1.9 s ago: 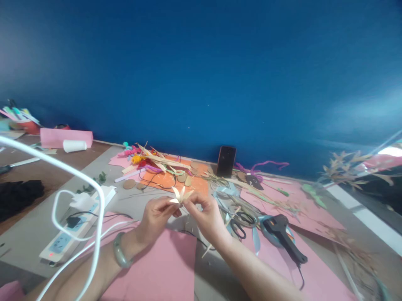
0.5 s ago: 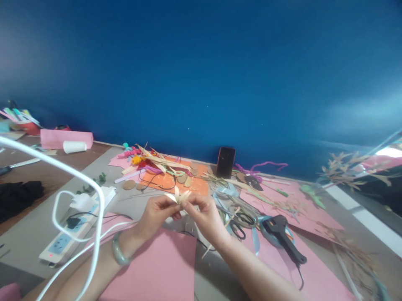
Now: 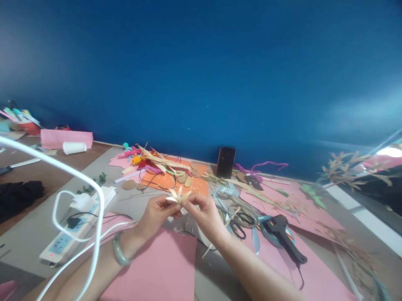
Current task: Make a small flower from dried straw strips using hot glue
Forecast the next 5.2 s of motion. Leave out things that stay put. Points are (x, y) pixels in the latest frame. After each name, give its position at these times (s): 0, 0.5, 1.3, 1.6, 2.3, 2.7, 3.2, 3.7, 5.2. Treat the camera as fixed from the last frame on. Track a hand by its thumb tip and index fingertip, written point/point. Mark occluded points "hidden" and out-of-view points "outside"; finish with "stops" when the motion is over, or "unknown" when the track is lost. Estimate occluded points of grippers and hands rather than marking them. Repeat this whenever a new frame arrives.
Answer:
small straw flower: (180, 199) (179, 197) (179, 197) (177, 192) stops
black hot glue gun: (280, 232) (280, 232) (280, 232) (280, 232) (277, 229) (287, 206) (214, 198) (202, 205) (202, 205)
left hand: (181, 205)/(180, 210) (182, 205)/(180, 207) (181, 204)/(179, 206) (180, 200)/(176, 203) stops
right hand: (182, 200)/(184, 210) (183, 199)/(183, 206) (184, 195)/(185, 202) (216, 174)/(215, 172) (279, 237)/(288, 240) (277, 212)/(286, 205) (211, 205)/(216, 220) (200, 211)/(203, 224) (199, 210)/(204, 227)

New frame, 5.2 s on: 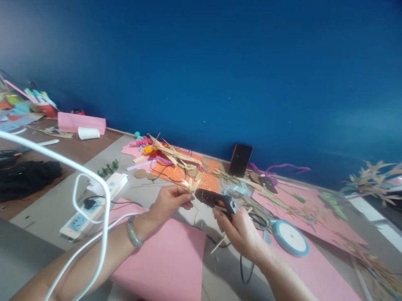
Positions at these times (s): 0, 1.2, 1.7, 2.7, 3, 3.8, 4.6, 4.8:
small straw flower: (192, 186) (191, 186) (192, 186) (191, 186) (191, 186) (194, 193) (197, 197) (196, 197)
black hot glue gun: (218, 202) (217, 202) (217, 203) (255, 195) (293, 182) (294, 236) stops
left hand: (195, 195)/(191, 197) (194, 195)/(192, 197) (195, 196)/(193, 197) (195, 196)/(191, 198) (194, 195)/(190, 197) (197, 202)/(193, 202) (198, 203)/(193, 209) (197, 203)/(193, 210)
right hand: (215, 207)/(218, 224) (215, 207)/(218, 219) (215, 208)/(219, 222) (246, 197)/(235, 202) (282, 192)/(278, 200) (231, 217)/(227, 214) (199, 199)/(198, 207) (200, 199)/(199, 207)

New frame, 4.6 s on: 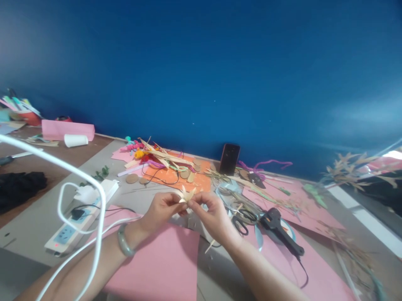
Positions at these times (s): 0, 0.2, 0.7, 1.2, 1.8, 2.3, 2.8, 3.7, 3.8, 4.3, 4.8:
small straw flower: (187, 197) (186, 198) (185, 198) (186, 201) (186, 198) (186, 197) (187, 196) (185, 195) (184, 195) (183, 192) (181, 188)
right hand: (190, 199)/(189, 207) (190, 199)/(190, 207) (191, 204)/(189, 208) (191, 207)/(191, 210) (191, 203)/(189, 208) (189, 200)/(185, 206) (189, 200)/(185, 206) (188, 199)/(184, 205) (188, 199)/(184, 204) (188, 200)/(187, 197) (184, 202)/(181, 205)

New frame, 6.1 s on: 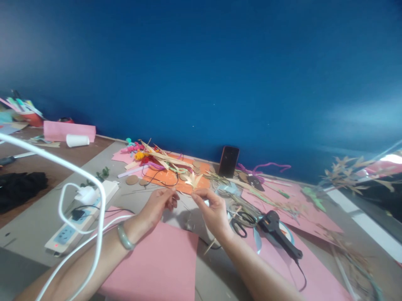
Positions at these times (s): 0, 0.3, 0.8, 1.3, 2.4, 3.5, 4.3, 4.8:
small straw flower: (193, 181) (184, 192) (181, 195) (174, 186) (170, 180) (178, 193) (181, 196) (181, 197)
left hand: (178, 188)/(173, 201) (183, 201)/(182, 199) (185, 202)/(181, 207) (179, 192)/(175, 198) (175, 185)/(172, 190) (178, 196)/(179, 199) (179, 200)/(180, 201) (180, 201)/(180, 204)
right hand: (194, 195)/(193, 198) (187, 201)/(185, 204) (185, 204)/(183, 207) (189, 198)/(188, 195) (191, 194)/(190, 198) (187, 193)/(188, 197) (187, 196)/(187, 201) (187, 196)/(187, 202)

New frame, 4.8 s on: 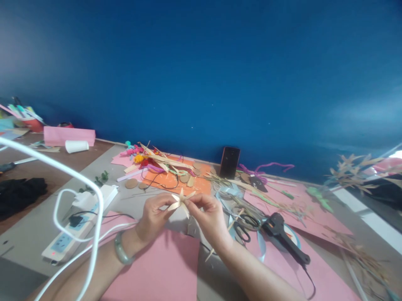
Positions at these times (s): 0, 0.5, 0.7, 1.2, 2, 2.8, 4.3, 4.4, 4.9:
small straw flower: (180, 201) (180, 201) (180, 201) (180, 201) (174, 188) (175, 188) stops
black hot glue gun: (279, 231) (279, 231) (279, 231) (279, 231) (279, 231) (284, 228) (203, 182) (210, 181) (200, 206)
left hand: (179, 205)/(179, 208) (177, 204)/(179, 206) (177, 204)/(179, 207) (178, 204)/(178, 209) (177, 195)/(176, 199) (178, 194)/(178, 200) (181, 198)/(180, 202) (180, 196)/(179, 200) (177, 194)/(176, 199)
right hand: (187, 200)/(186, 206) (187, 201)/(186, 207) (187, 201)/(186, 206) (186, 202)/(184, 207) (244, 177)/(247, 175) (288, 236)/(290, 232) (187, 185)/(193, 195) (197, 184)/(195, 193) (195, 211)/(200, 231)

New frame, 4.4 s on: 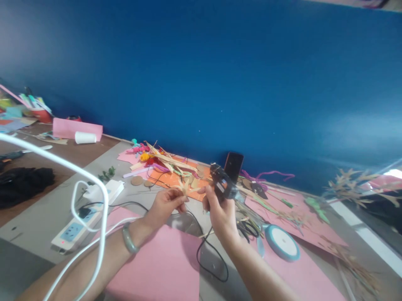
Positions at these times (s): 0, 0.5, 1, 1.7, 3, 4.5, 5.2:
black hot glue gun: (222, 183) (212, 206) (209, 203) (208, 203) (255, 230) (282, 236) (282, 236)
right hand: (207, 185)/(203, 194) (204, 211)/(207, 231) (201, 208)/(205, 231) (201, 209)/(206, 233) (257, 239)/(260, 232) (190, 196)/(190, 202) (192, 197)/(191, 205)

